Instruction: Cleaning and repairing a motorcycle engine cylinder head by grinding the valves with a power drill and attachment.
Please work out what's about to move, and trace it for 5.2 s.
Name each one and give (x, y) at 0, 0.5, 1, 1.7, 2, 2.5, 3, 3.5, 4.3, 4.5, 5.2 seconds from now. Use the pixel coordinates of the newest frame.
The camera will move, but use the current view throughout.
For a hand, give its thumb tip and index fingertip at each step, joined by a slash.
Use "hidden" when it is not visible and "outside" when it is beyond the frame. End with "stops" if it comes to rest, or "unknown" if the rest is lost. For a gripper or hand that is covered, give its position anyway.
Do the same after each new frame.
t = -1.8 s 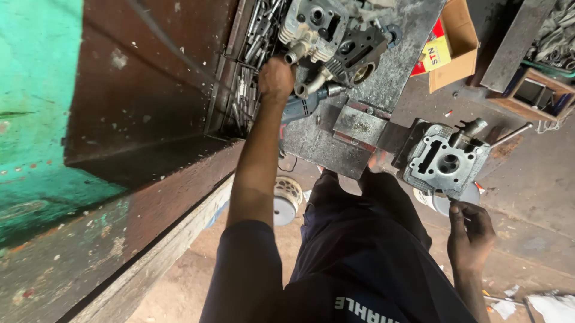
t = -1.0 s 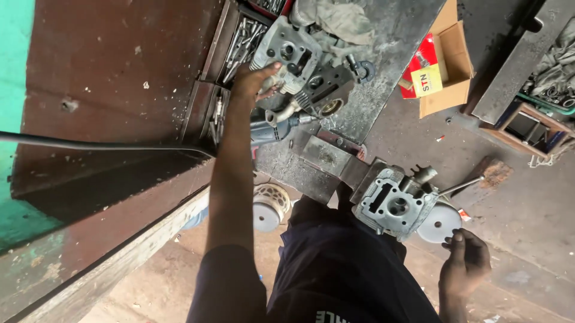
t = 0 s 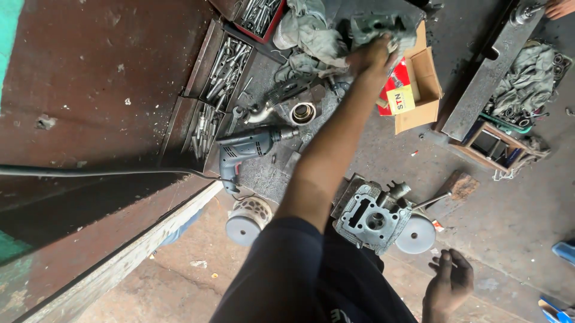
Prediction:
silver finned cylinder head: (382, 32) (403, 33) (397, 46) stops
dark cylinder head with intake pipe: (295, 99) (295, 99) (295, 99) (295, 99) (311, 120) (321, 117) (316, 100) (335, 48) (351, 50) stops
grey-green rag: (311, 38) (311, 38) (292, 45) (343, 129) (360, 138) (388, 126) (462, 141) (377, 193) (275, 210) (297, 200) (339, 254)
left hand: (393, 17)/(380, 24) (385, 30)/(382, 43) (281, 29)/(279, 20) (334, 162)/(337, 150) (302, 88)/(273, 79) (310, 74)/(313, 83) (288, 61)/(296, 65) (295, 52)/(294, 48) (286, 171)/(290, 166) (292, 166)/(304, 176) (321, 235)/(345, 217)
right hand: (445, 254)/(451, 249) (443, 250)/(449, 247) (450, 258)/(457, 253) (357, 126)/(353, 117) (377, 120)/(367, 122) (418, 114)/(409, 110) (493, 142)/(473, 136) (421, 190)/(406, 178) (304, 244)/(300, 204) (309, 248)/(314, 215) (331, 256)/(368, 232)

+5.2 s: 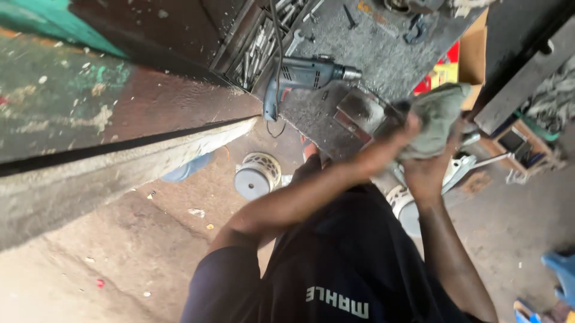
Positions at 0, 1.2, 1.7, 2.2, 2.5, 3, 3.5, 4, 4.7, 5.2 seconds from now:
grey-green rag: (435, 118) (385, 40) (225, 51) (211, 39) stops
blue-grey corded power drill: (302, 74) (302, 74) (302, 74) (274, 60) (272, 58) (232, 59) (240, 58) (278, 57) (281, 62) (287, 75)
metal grinding bit attachment: hidden hidden hidden hidden hidden hidden hidden (286, 8) (274, 26) (283, 31)
left hand: (404, 112)/(416, 115) (384, 41)/(372, 29) (252, 75)/(249, 73) (308, 58)/(313, 38) (305, 63)/(310, 44) (228, 53)/(225, 29) (235, 48)/(232, 20) (277, 52)/(276, 29) (286, 47)/(285, 29) (287, 33)/(291, 32)
right hand: (400, 147)/(452, 118) (386, 136)/(371, 109) (398, 159)/(396, 152) (397, 168)/(395, 164) (384, 163)/(384, 160) (282, 70)/(286, 69) (273, 42)/(282, 30) (279, 14)/(286, 6) (270, 39)/(280, 30) (276, 98)/(293, 88)

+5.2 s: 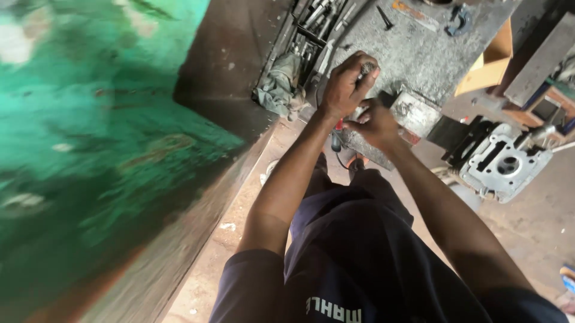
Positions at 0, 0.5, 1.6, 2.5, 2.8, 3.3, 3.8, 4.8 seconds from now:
blue-grey corded power drill: (352, 100) (346, 103) (342, 103) (338, 91) (338, 89) (350, 85) (356, 82) (357, 86)
metal grinding bit attachment: (368, 68) (358, 65) (353, 62) (344, 66) (346, 70) (357, 66) (368, 64) (365, 66)
T-shaped chuck key: hidden hidden hidden hidden (363, 23) (383, 43) (410, 72) (381, 90)
left hand: (376, 71)/(374, 66) (370, 64)/(367, 59) (367, 61)/(363, 60) (366, 62)/(356, 60) (368, 68)/(358, 67) (376, 66)/(368, 61) (384, 69)/(372, 62) (374, 97)/(365, 55)
right hand: (345, 127)/(360, 113) (332, 125)/(344, 115) (329, 123)/(341, 114) (339, 119)/(348, 111) (355, 25)/(358, 20) (380, 24)/(387, 16) (408, 76)/(424, 66) (389, 72)/(399, 63)

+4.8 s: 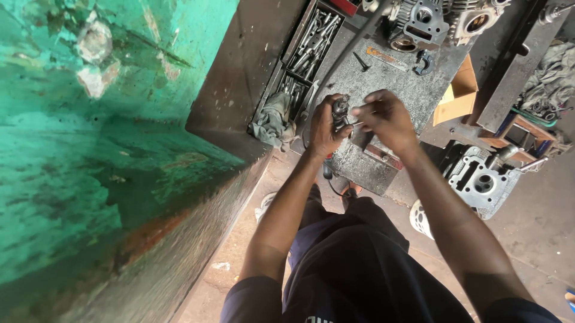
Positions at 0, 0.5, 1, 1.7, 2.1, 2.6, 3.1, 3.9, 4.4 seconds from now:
blue-grey corded power drill: (339, 121) (330, 117) (340, 118) (340, 118) (338, 116) (337, 111) (341, 115) (337, 125) (338, 158)
metal grinding bit attachment: (341, 104) (328, 100) (349, 96) (350, 97) (343, 98) (341, 94) (348, 94) (351, 97) (373, 137)
T-shaped chuck key: (356, 124) (350, 123) (349, 130) (352, 122) (358, 125) (352, 123) (344, 123) (342, 109) (341, 101)
left hand: (352, 130)/(341, 96) (349, 120)/(341, 99) (352, 128)/(343, 89) (350, 122)/(346, 94) (347, 122)/(342, 95) (346, 121)/(336, 93) (359, 122)/(342, 88) (342, 173)/(328, 152) (279, 231)/(278, 222)
right hand: (360, 108)/(368, 100) (369, 94)/(367, 93) (347, 120)/(348, 133) (349, 114)/(350, 126) (429, 80)/(416, 90) (413, 89)/(398, 96) (358, 113)/(355, 125) (324, 123)/(328, 107) (332, 149)/(346, 138)

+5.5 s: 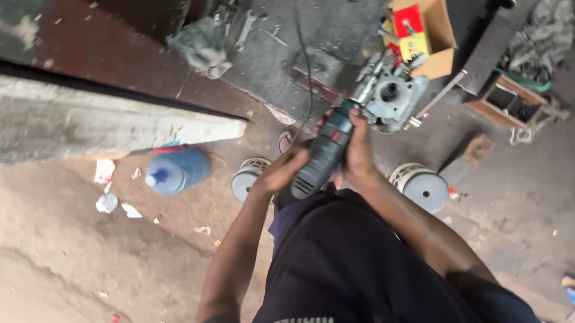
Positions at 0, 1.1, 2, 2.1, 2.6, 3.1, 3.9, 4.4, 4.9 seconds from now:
blue-grey corded power drill: (325, 151) (345, 148) (356, 152) (356, 152) (355, 157) (358, 152) (357, 155) (361, 156) (364, 149)
metal grinding bit attachment: (372, 74) (395, 82) (406, 86) (406, 87) (408, 90) (411, 85) (407, 87) (409, 88) (396, 82)
left hand: (306, 147)/(323, 144) (348, 184)/(333, 147) (362, 180)/(344, 147) (363, 181)/(345, 147) (361, 180)/(341, 148) (365, 183)/(346, 149) (364, 183)/(342, 151) (370, 183)/(345, 147) (376, 176)/(344, 138)
right hand: (353, 111)/(329, 114) (367, 107)/(345, 120) (374, 109)/(351, 124) (374, 109)/(352, 122) (373, 112)/(349, 121) (377, 112)/(352, 128) (377, 111)/(352, 125) (380, 111)/(358, 123) (378, 98)/(354, 115)

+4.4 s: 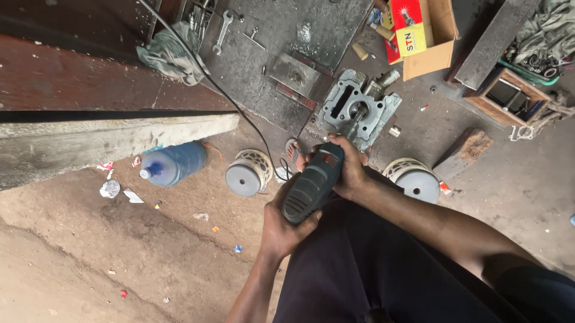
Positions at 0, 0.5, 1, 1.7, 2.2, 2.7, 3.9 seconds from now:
blue-grey corded power drill: (314, 182) (313, 178) (333, 174) (317, 157) (313, 173) (325, 168) (341, 157)
metal grinding bit attachment: (358, 114) (344, 110) (359, 108) (364, 108) (363, 111) (365, 105) (369, 107)
left hand: (316, 214)/(298, 174) (319, 209)/(293, 168) (342, 209)/(310, 162) (327, 188)/(318, 150) (322, 201)/(305, 169) (340, 197)/(317, 163) (368, 190)/(340, 139)
right hand: (333, 135)/(315, 145) (329, 124)/(308, 140) (349, 126)/(323, 144) (338, 117)/(319, 134) (332, 129)/(314, 145) (340, 122)/(317, 143) (373, 129)/(340, 149)

